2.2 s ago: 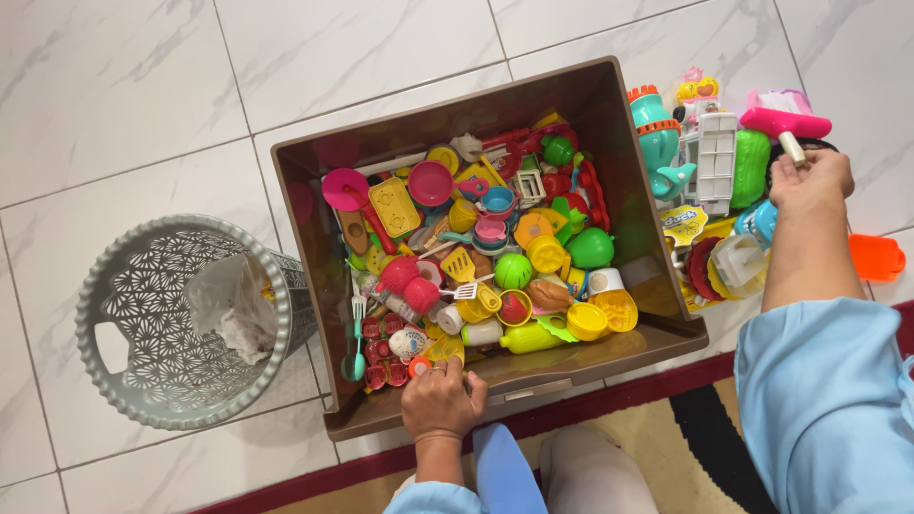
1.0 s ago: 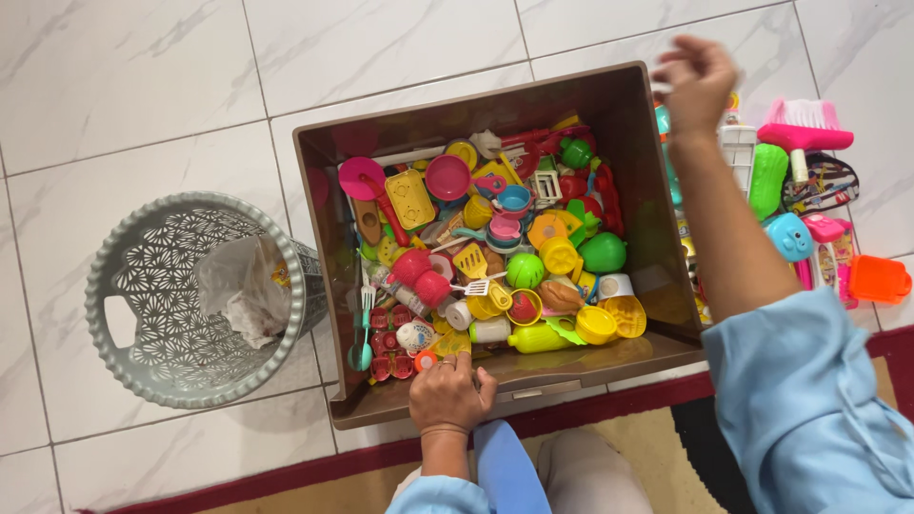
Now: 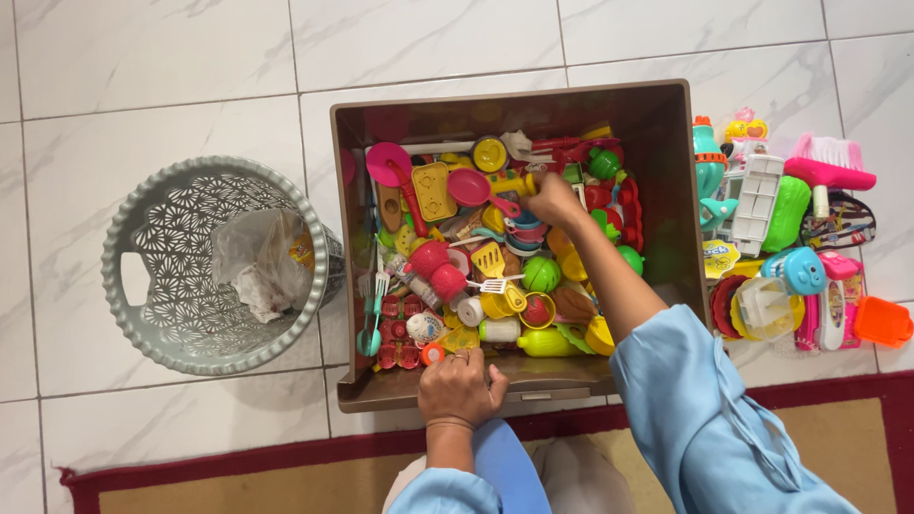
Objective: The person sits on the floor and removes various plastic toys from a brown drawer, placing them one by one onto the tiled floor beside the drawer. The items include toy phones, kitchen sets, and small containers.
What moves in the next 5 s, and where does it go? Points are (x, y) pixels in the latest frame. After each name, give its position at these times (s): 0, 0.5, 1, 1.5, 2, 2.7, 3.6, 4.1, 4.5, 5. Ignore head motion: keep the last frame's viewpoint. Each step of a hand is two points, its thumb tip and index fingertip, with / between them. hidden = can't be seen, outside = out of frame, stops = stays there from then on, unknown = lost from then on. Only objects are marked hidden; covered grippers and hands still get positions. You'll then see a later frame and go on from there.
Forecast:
left hand: (492, 368)/(476, 359) (492, 367)/(476, 359) (491, 367)/(476, 359) (491, 366)/(476, 358) (491, 366)/(476, 361) (493, 366)/(477, 365) (487, 358)/(472, 360) (379, 345)/(336, 329) (364, 348)/(348, 348) (351, 339)/(338, 340)
right hand: (518, 201)/(523, 189) (515, 210)/(523, 196) (521, 210)/(530, 195) (530, 206)/(538, 183) (528, 195)/(538, 164) (421, 302)/(410, 258) (666, 288)/(699, 243) (670, 305)/(702, 253) (667, 305)/(697, 257) (673, 313)/(708, 269)

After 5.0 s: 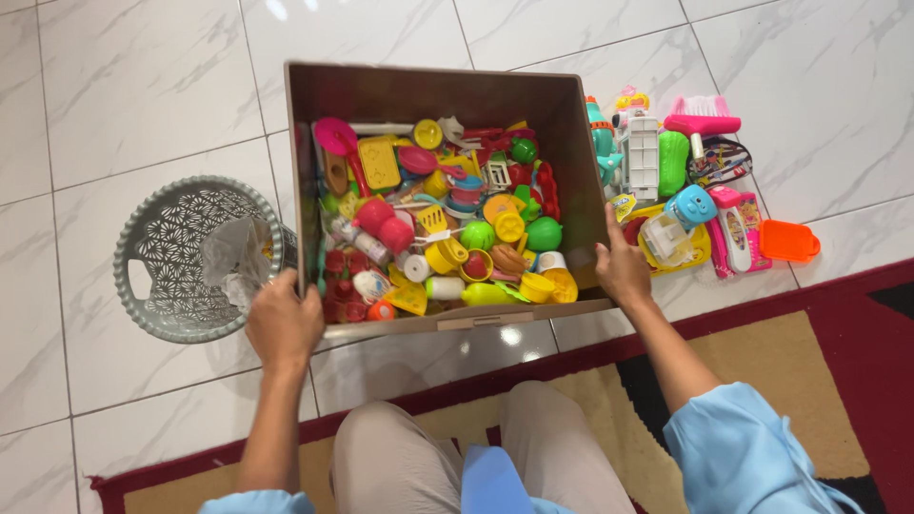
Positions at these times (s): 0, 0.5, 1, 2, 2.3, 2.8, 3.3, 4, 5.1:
brown plastic drawer: (447, 203) (415, 178) (412, 194) (444, 240) (461, 239) (480, 239) (480, 203) (473, 205) (485, 181)
left hand: (311, 286)/(301, 290) (232, 221)/(224, 208) (210, 141)/(195, 119) (315, 31)/(320, 20) (338, 3)/(349, 1) (359, 6)/outside (444, 45)/(399, 12) (438, 161)/(398, 149) (599, 121)/(541, 107)
right hand: (596, 248)/(612, 203) (558, 272)/(582, 230) (563, 303)/(590, 259) (553, 375)/(568, 325) (570, 366)/(566, 317) (576, 362)/(568, 312) (553, 341)/(543, 304) (538, 333)/(567, 296) (561, 314)/(560, 315)

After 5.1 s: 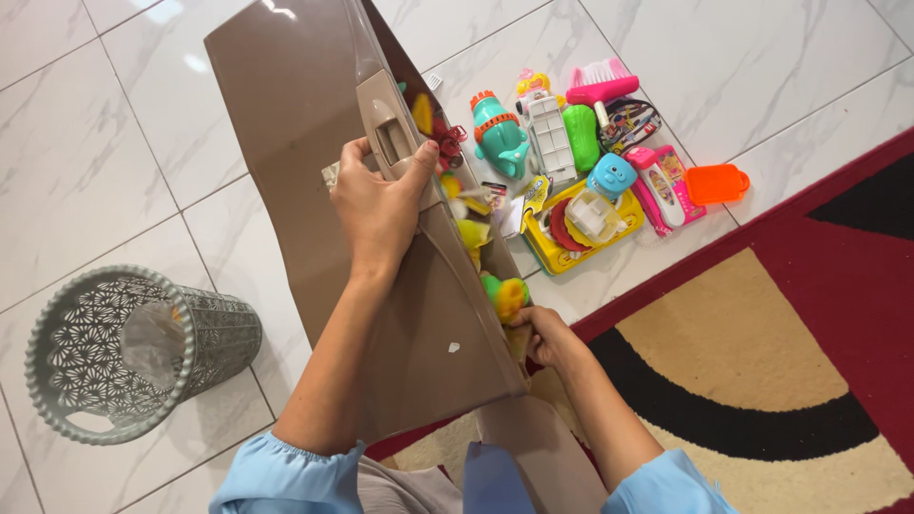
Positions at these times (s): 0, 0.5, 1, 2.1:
brown plastic drawer: (371, 221) (405, 206) (429, 197) (471, 186)
left hand: (432, 147)/(385, 145) (485, 128)/(436, 126) (512, 128)/(467, 124) (547, 101)/(500, 108)
right hand: (517, 319)/(516, 320) (528, 306)/(520, 308) (521, 275)/(507, 281) (578, 273)/(546, 276)

